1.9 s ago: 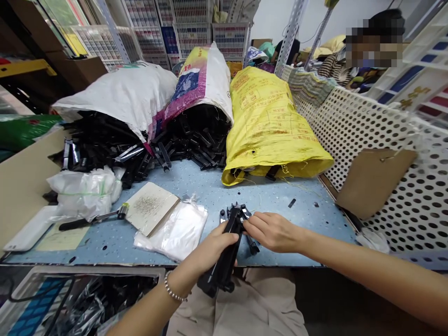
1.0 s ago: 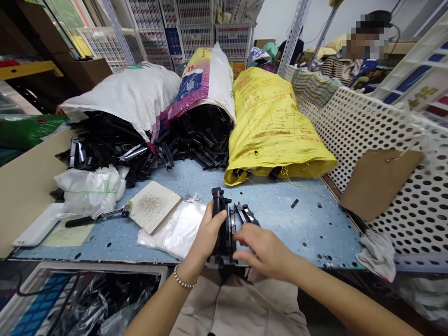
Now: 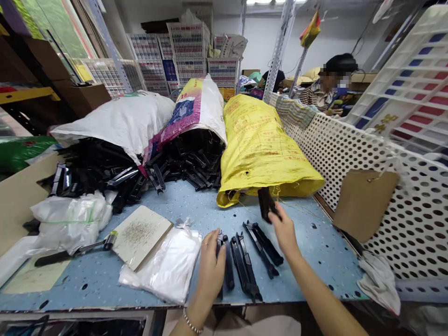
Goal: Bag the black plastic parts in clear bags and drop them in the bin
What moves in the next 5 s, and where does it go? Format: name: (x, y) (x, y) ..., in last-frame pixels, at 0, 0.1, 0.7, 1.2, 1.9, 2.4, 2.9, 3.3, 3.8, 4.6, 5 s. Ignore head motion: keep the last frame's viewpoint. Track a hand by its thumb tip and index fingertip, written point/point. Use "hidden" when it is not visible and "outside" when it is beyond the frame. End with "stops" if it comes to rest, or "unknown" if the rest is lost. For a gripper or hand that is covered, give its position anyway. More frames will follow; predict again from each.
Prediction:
black plastic part: (267, 205) (250, 231) (235, 282) (207, 257) (221, 269) stops
black plastic part: hidden hidden hidden hidden (256, 203) (234, 269) (215, 284) (211, 297) (216, 292) (212, 297) (211, 303)
left hand: (226, 244)/(221, 228) (235, 241)/(224, 222) (243, 264)/(223, 230) (206, 239)/(196, 220) (216, 248)/(214, 233) (238, 256)/(228, 232) (222, 248)/(229, 251) (223, 255)/(234, 276) (226, 261)/(222, 241) (224, 269)/(216, 240) (223, 266)/(220, 246)
right hand: (268, 214)/(270, 203) (256, 251)/(259, 226) (243, 232)/(242, 242) (227, 260)/(226, 266) (251, 199)/(247, 201) (250, 240)/(249, 247) (236, 255)/(236, 254) (240, 267)/(245, 266) (234, 257)/(236, 252) (230, 254)/(235, 271) (229, 266)/(237, 263)

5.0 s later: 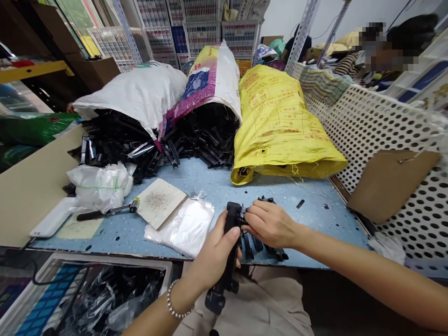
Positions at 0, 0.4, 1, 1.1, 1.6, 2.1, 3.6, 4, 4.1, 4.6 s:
black plastic part: (227, 257) (227, 247) (214, 229) (220, 230) (231, 226) (225, 213) (212, 232) (196, 244) (156, 294) (110, 319)
clear plastic bag: hidden hidden hidden hidden hidden hidden (198, 226) (193, 234) (160, 283) (110, 319)
left hand: (240, 228)/(235, 213) (236, 226)/(226, 206) (223, 213)/(217, 207) (225, 212)/(221, 209) (218, 223)/(214, 212) (197, 228)/(191, 233) (185, 254)/(190, 229) (183, 289)/(204, 262) (135, 333)/(160, 312) (167, 283)/(163, 301)
right hand: (244, 229)/(250, 229) (242, 216)/(243, 237) (246, 241)/(245, 227) (266, 226)/(271, 208) (237, 255)/(237, 236) (228, 232)/(225, 226) (223, 234)/(207, 248) (196, 290)/(194, 257) (213, 277)/(208, 247) (246, 239)/(243, 230)

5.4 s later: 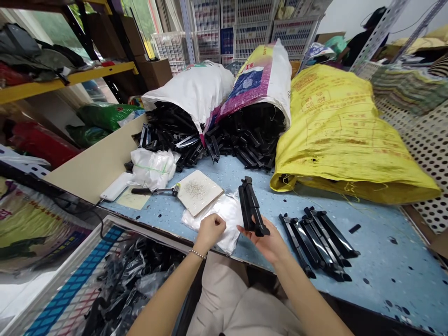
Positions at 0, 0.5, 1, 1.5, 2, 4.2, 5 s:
black plastic part: (299, 245) (299, 245) (299, 245) (299, 245) (299, 245) (279, 244) (254, 206)
black plastic part: (251, 207) (262, 204) (259, 214) (257, 209) (257, 203) hidden hidden
left hand: (223, 225)/(224, 228) (230, 222)/(227, 227) (218, 223)/(226, 218) (233, 227)/(229, 219) (231, 223)/(225, 219) (207, 261)/(204, 275) (233, 226)/(228, 230)
right hand: (254, 218)/(252, 220) (264, 216)/(264, 217) (260, 226)/(257, 225) (261, 221)/(262, 225) (261, 214)/(261, 216) (291, 252)/(288, 245) (256, 219)/(253, 223)

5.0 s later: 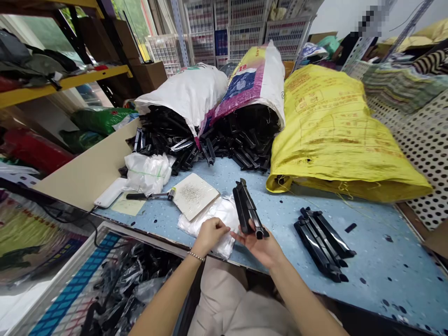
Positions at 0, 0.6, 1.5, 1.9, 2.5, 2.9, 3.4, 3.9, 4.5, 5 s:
black plastic part: (249, 209) (256, 229) (194, 272) (156, 289) hidden hidden hidden hidden hidden hidden
black plastic part: (318, 248) (318, 248) (318, 248) (277, 242) (282, 230) (252, 216) (251, 214) (238, 204) (243, 233) (232, 237)
clear plastic bag: (223, 229) (220, 222) (195, 263) (156, 289) hidden hidden hidden hidden hidden hidden
clear plastic bag: hidden hidden hidden hidden hidden hidden (223, 226) (217, 219) (223, 223) (230, 228)
left hand: (229, 229)/(224, 233) (208, 227)/(217, 223) (187, 313)/(202, 310) (182, 314)/(178, 320) (224, 226)/(220, 233) (226, 233)/(226, 236) (226, 228)/(217, 229) (204, 221)/(208, 226) (213, 244)/(226, 219) (227, 283)/(255, 262)
right hand: (251, 222)/(248, 226) (256, 241)/(245, 243) (267, 265)/(258, 250) (297, 249)/(278, 240) (288, 240)/(286, 235) (257, 226)/(252, 225) (254, 226)/(251, 225) (237, 214)/(238, 212) (248, 249)/(236, 244) (238, 260)/(232, 249)

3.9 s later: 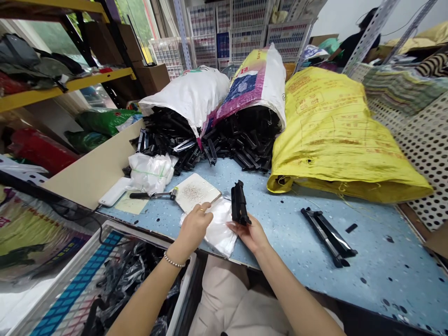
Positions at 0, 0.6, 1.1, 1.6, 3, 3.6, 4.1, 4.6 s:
black plastic part: (239, 204) (244, 233) (233, 237) (160, 288) hidden hidden hidden hidden
black plastic part: (329, 236) (329, 236) (329, 236) (326, 235) (250, 223) (243, 242) (208, 272) (156, 293)
clear plastic bag: (218, 219) (225, 223) (231, 228) (160, 288) hidden hidden hidden hidden
clear plastic bag: hidden hidden hidden hidden (223, 225) (228, 224) (209, 262) (156, 293)
left hand: (206, 221)/(210, 225) (215, 242)/(227, 218) (229, 280)/(256, 260) unknown
right hand: (239, 214)/(240, 212) (249, 248)/(237, 243) (240, 259)/(233, 248) (336, 243)/(338, 240) (248, 235)/(246, 235) (247, 249)/(237, 253) (240, 282)/(232, 263) (271, 250)/(261, 241)

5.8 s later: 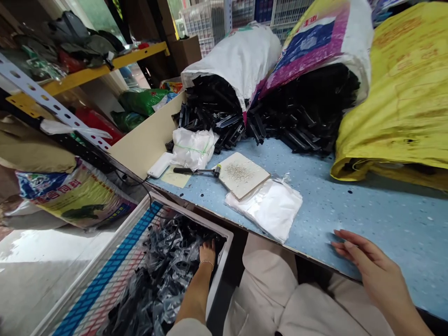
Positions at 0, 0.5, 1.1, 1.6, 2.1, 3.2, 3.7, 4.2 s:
black plastic part: hidden hidden (227, 242) (320, 244) (338, 245) hidden hidden hidden
clear plastic bag: hidden hidden (234, 280) (328, 279) (335, 266) hidden hidden hidden
yellow woven sack: (402, 103) (402, 103) (402, 103) (402, 103) (402, 103) (402, 103) outside outside
left hand: (217, 253)/(214, 245) (211, 257)/(211, 252) (230, 263)/(234, 242) (308, 252)/(314, 227) (327, 221)/(317, 226) (274, 233)/(271, 225) (341, 175)/(349, 155) (334, 156)/(319, 144)
right hand: (347, 243)/(341, 235) (348, 245)/(342, 237) (249, 282)/(239, 280) (340, 227)/(339, 229) (365, 239)/(363, 239) (437, 226)/(413, 222) outside outside

